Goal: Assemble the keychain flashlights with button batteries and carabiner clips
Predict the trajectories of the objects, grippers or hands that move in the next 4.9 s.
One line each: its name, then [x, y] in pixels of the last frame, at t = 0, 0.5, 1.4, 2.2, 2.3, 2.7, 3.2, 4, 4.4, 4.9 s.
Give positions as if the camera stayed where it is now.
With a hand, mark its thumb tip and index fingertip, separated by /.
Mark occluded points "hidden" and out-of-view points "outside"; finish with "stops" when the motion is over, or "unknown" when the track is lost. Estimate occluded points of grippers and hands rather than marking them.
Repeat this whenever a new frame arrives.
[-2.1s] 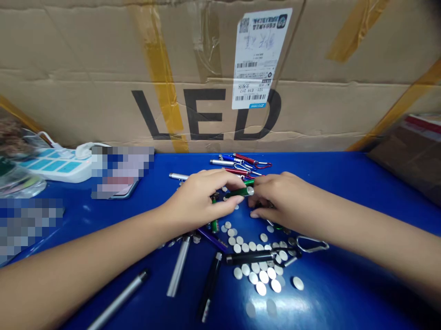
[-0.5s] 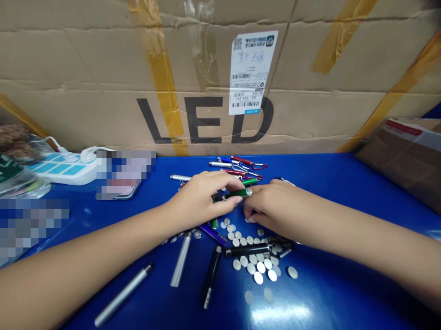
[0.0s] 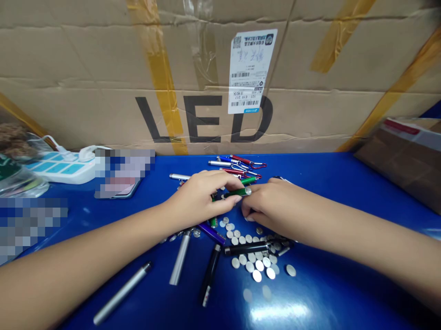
green flashlight body: [237, 192] [236, 192] [234, 188] [232, 184] [233, 184] [234, 184] [232, 183] [226, 171] [231, 181] [230, 182]
left hand: [235, 196]/[242, 191] [237, 196]/[242, 191] [236, 193]/[240, 188] [233, 188]/[235, 181] [233, 189]/[235, 181] [234, 190]/[236, 183] [232, 189]/[235, 182] [227, 177]/[228, 171] [229, 186]/[234, 179] [231, 185]/[240, 178]
right hand: [256, 211]/[252, 222] [257, 202]/[257, 210] [259, 188]/[248, 197] [252, 201]/[252, 200] [254, 200]/[253, 201] [252, 182]/[249, 180] [245, 184]/[240, 172] [236, 189]/[232, 192] [246, 172]/[242, 173] [248, 177]/[245, 178]

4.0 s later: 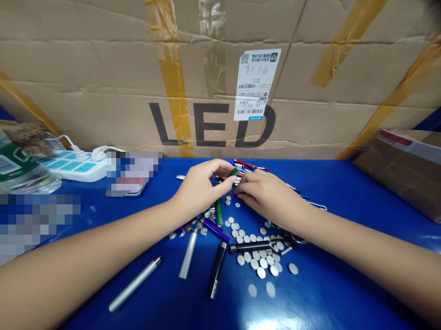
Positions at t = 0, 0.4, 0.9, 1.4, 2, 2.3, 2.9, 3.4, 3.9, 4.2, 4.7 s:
green flashlight body: [232, 173] [237, 183] [236, 183] [237, 186] [249, 194] [242, 192] [250, 195] [238, 188] [243, 192] [245, 191] [238, 183]
left hand: [234, 179]/[234, 173] [235, 187]/[240, 181] [237, 186]/[246, 180] [241, 189]/[249, 184] [243, 197]/[251, 194] [247, 196]/[253, 191] [244, 197]/[251, 195] [244, 191]/[248, 184] [244, 198]/[249, 191] [245, 197]/[249, 192] [241, 186]/[248, 177]
right hand: [241, 191]/[237, 194] [251, 175]/[248, 175] [254, 179]/[251, 180] [255, 186]/[255, 193] [257, 196]/[259, 206] [256, 190]/[266, 203] [254, 194]/[269, 214] [256, 191]/[266, 202] [254, 190]/[267, 211] [255, 190]/[262, 206] [279, 208]/[268, 215]

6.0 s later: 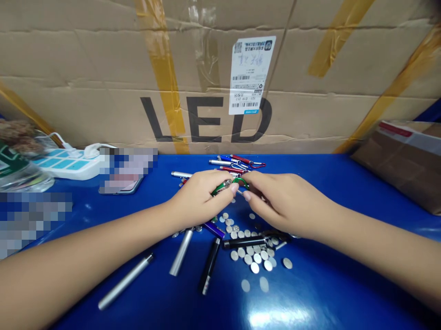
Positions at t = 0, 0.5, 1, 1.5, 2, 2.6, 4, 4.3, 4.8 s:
green flashlight body: [222, 188] [226, 192] [233, 193] [226, 176] [226, 168] [225, 173] hidden hidden hidden
green carabiner clip: [239, 182] [241, 181] [244, 178] [247, 170] hidden hidden hidden hidden hidden
left hand: [237, 185]/[230, 197] [243, 189]/[227, 200] [245, 194]/[234, 203] [235, 177]/[236, 168] [220, 170]/[225, 165] [191, 172]/[196, 171] [241, 198]/[242, 192] stops
right hand: [245, 195]/[246, 194] [246, 190]/[253, 189] [248, 187]/[256, 186] [253, 179]/[259, 177] [251, 168]/[250, 177] [257, 164]/[252, 164] [256, 213]/[250, 212] [255, 207]/[252, 209] [251, 190]/[246, 186]

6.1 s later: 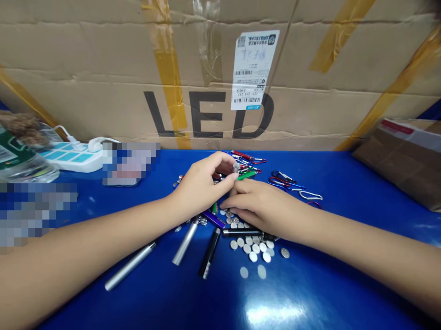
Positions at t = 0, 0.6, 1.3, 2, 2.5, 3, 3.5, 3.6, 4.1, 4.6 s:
silver flashlight body: [235, 171] [239, 172] [238, 173] [236, 175] [238, 173] [240, 175] stops
left hand: [236, 176]/[237, 170] [236, 179]/[240, 172] [238, 181]/[243, 175] [236, 180]/[243, 174] [237, 180]/[241, 174] [239, 183]/[242, 177] stops
right hand: [233, 207]/[225, 212] [236, 208]/[232, 210] [246, 174]/[240, 168] [252, 183]/[243, 173] [260, 199]/[257, 199] [260, 206]/[252, 211] [257, 204]/[249, 209] [257, 205]/[249, 209] [257, 206]/[249, 209] [254, 208]/[249, 213]

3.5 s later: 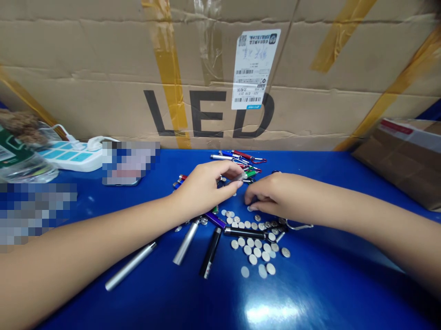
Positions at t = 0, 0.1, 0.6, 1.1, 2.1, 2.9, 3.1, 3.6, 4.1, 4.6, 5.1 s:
silver flashlight body: [242, 176] [242, 176] [243, 178] [243, 177] [239, 176] [239, 177] [239, 177] [233, 169] [237, 168] [235, 172] [238, 173]
silver button battery: [250, 208] [249, 208] [249, 209] [247, 210] [245, 177] hidden hidden hidden hidden hidden hidden
left hand: [240, 183]/[243, 178] [239, 184]/[244, 178] [239, 183]/[244, 178] [240, 184]/[243, 179] [240, 184]/[244, 179] [240, 183]/[243, 179] [239, 181]/[243, 176] [235, 172]/[236, 165] [236, 175]/[238, 169] [237, 177]/[241, 170] [239, 178]/[242, 172]
right hand: [258, 204]/[250, 209] [258, 204]/[250, 208] [257, 205]/[249, 209] [255, 207]/[249, 212] [251, 182]/[247, 182] [261, 178]/[244, 183] [259, 176]/[246, 177] [236, 213]/[224, 217] [238, 214]/[226, 217] [245, 190]/[239, 188] [247, 176]/[239, 167]

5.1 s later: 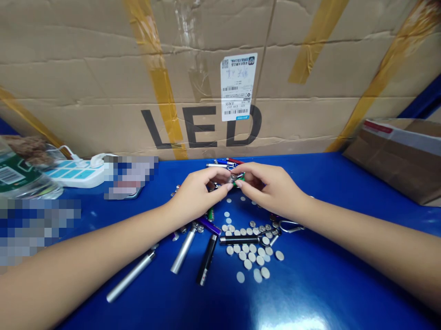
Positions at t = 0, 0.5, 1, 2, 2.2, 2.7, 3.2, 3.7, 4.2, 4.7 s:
silver flashlight body: [230, 181] [229, 179] [227, 175] [208, 155] [208, 157] [217, 159] [213, 157] [228, 177] [233, 184] [235, 186]
left hand: [231, 186]/[234, 180] [231, 185]/[234, 178] [227, 179]/[230, 172] [207, 160]/[210, 152] [209, 160]/[212, 152] [215, 165]/[219, 157] [213, 162]/[217, 154] [229, 181]/[235, 173] [232, 188]/[246, 181] [232, 190]/[248, 180]
right hand: [238, 183]/[231, 175] [243, 182]/[234, 173] [253, 183]/[253, 187] [220, 183]/[211, 184] [221, 184]/[218, 185] [231, 190]/[225, 191] [217, 184]/[211, 182] [245, 177]/[245, 178] [246, 184]/[245, 185] [249, 183]/[246, 186]

